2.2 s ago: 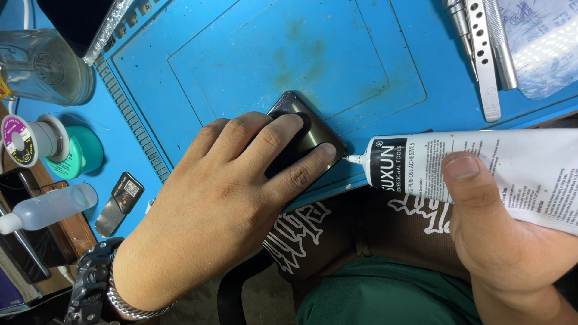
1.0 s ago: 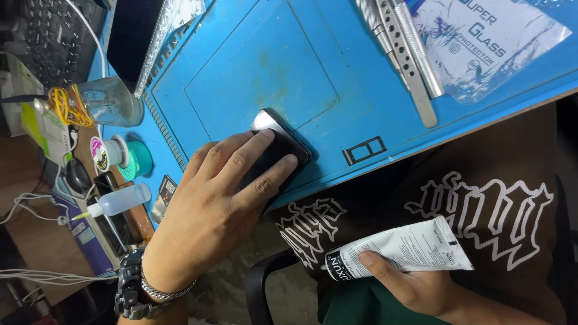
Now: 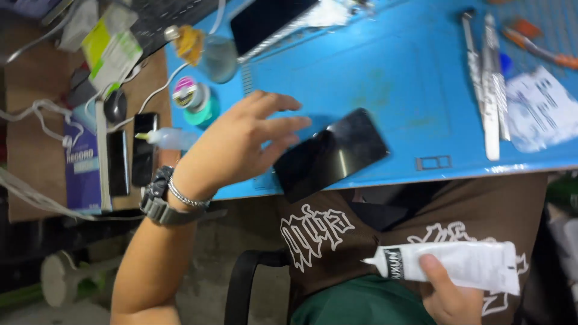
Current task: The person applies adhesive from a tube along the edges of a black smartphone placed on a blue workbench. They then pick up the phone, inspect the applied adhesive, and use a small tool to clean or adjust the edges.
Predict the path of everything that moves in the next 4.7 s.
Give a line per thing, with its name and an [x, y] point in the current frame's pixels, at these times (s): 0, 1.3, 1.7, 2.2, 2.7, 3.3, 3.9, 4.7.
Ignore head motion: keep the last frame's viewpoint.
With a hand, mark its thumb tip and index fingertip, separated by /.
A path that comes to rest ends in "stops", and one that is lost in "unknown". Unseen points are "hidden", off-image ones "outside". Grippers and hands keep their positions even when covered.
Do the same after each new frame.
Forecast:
black smartphone: [331, 155] [331, 155] [331, 155] [331, 155] [331, 155] [331, 155] [325, 169] [335, 185]
white adhesive tube: [444, 265] [465, 214] [481, 216] [523, 237] [480, 269] [479, 200] [489, 59] [489, 59]
small white tube cap: hidden [360, 231] [365, 231] [361, 217] hidden hidden [391, 49] [391, 49]
left hand: [295, 143]/[310, 129] [296, 242]/[289, 219] [310, 243]/[299, 219] [318, 228]/[314, 216] [337, 250]/[336, 258] [308, 197]/[310, 193] [308, 198]/[279, 166] [285, 205]/[288, 185]
right hand: [425, 259]/[443, 248] [471, 202]/[428, 194] [485, 207]/[450, 186] [495, 240]/[467, 218] [442, 267]/[423, 249] [441, 182]/[461, 150] [388, 148]/[396, 109] [361, 186]/[363, 172]

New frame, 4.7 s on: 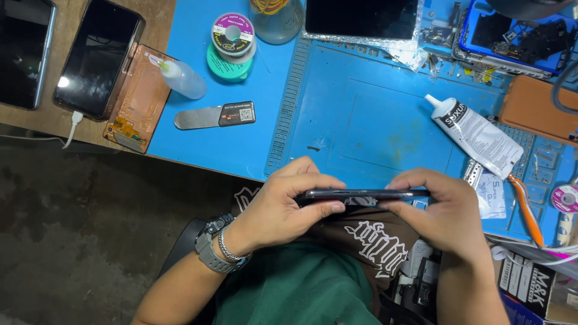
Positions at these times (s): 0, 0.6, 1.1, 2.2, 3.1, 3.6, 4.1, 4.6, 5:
black smartphone: [363, 194] [305, 232] [262, 212] [280, 219] [291, 235] [307, 229] [312, 219] [278, 213] [230, 222]
tiny black phone side button: [313, 148] [313, 148] [310, 150] [257, 216] hidden hidden hidden hidden hidden
left hand: [339, 206]/[343, 188] [281, 231]/[286, 217] [241, 220]/[242, 206] [264, 226]/[265, 219] [273, 240]/[276, 233] [276, 228]/[285, 215] [277, 204]/[284, 181] [263, 187]/[262, 171] [216, 199]/[219, 180]
right hand: [384, 201]/[393, 192] [357, 201]/[349, 180] [317, 154]/[318, 154] [258, 222]/[264, 225] [281, 226]/[287, 229] [321, 254]/[311, 240] [333, 248]/[325, 236] [297, 241]/[296, 221] [281, 211]/[281, 221]

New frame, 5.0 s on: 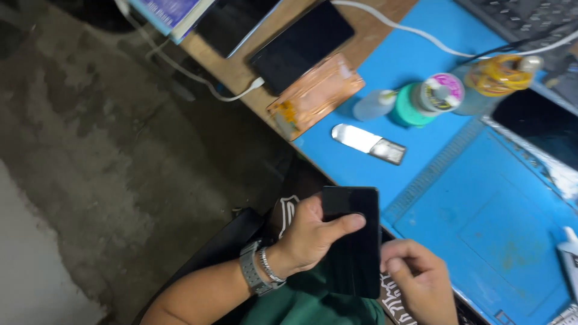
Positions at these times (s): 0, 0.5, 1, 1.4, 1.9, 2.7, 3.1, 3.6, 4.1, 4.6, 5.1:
black smartphone: [351, 242] [314, 260] [348, 279] [346, 281] [345, 277] [340, 273] [338, 274] [338, 283] [338, 273] [323, 273] [332, 276]
left hand: [363, 219]/[364, 201] [318, 245]/[320, 234] [297, 151]/[297, 139] [307, 145]/[310, 141] [304, 155]/[309, 150] [307, 152]/[308, 153] [305, 151]/[306, 149] [301, 153]/[303, 149] [304, 153]/[306, 153] [323, 280]/[334, 261] [333, 288]/[347, 269]
right hand: [398, 256]/[382, 261] [322, 288]/[319, 272] [342, 306]/[344, 286] [340, 307]/[341, 288] [340, 305]/[342, 283] [336, 300]/[337, 280] [335, 299]/[334, 284] [338, 309]/[337, 294] [338, 299]/[339, 289] [328, 297]/[335, 280] [352, 269]/[352, 259]

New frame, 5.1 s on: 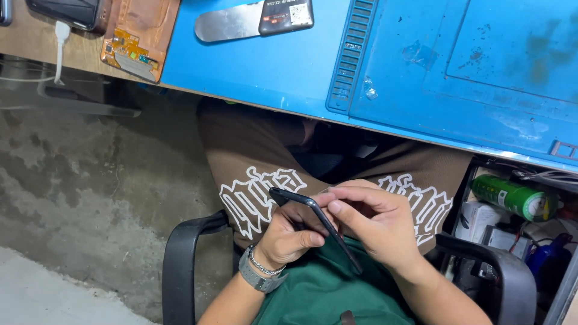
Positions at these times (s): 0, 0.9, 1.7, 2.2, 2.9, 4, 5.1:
black smartphone: [316, 226] [322, 213] [328, 216] [327, 217] [329, 218] [333, 239] [327, 271]
small strip of clear tape: [325, 200] hidden [358, 238] [358, 238] [360, 247] [351, 264] [362, 273]
left hand: [321, 239]/[331, 209] [331, 213]/[332, 207] [354, 232]/[347, 209] [354, 230]/[347, 210] [356, 238]/[350, 212] [342, 259]/[344, 255] [324, 281]/[345, 281]
right hand: [333, 206]/[329, 195] [377, 218]/[378, 226] [376, 236]/[373, 243] [376, 238]/[370, 244] [371, 241]/[370, 248] [356, 262]/[364, 269] [370, 278]/[365, 279]

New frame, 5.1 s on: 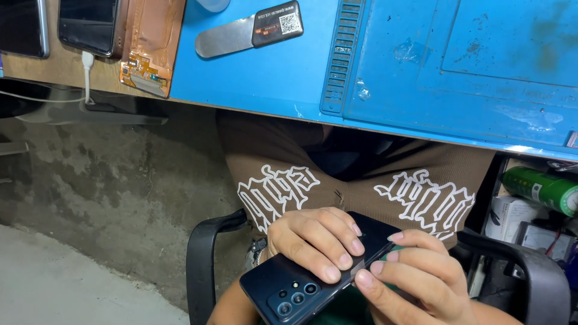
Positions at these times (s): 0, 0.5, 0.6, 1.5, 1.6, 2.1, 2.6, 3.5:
black smartphone: [321, 269] [319, 267] [319, 266] [313, 257] [314, 251] [316, 239] [325, 210] [350, 198]
small strip of clear tape: [355, 271] [350, 267] [349, 265] [337, 263] [336, 260] [341, 240] [356, 224] [375, 202]
left hand: [314, 278]/[335, 278] [320, 279]/[341, 278] [318, 276]/[340, 278] [301, 254]/[323, 269] [311, 262]/[323, 263] [319, 261]/[315, 239] [337, 208]/[342, 199] [218, 107]/[216, 99]
right hand: [366, 276]/[360, 277] [361, 274]/[356, 270] [358, 273]/[355, 269] [345, 277]/[340, 253] [344, 275]/[342, 252] [340, 263]/[354, 238] [350, 239]/[344, 220] [358, 236]/[350, 214]

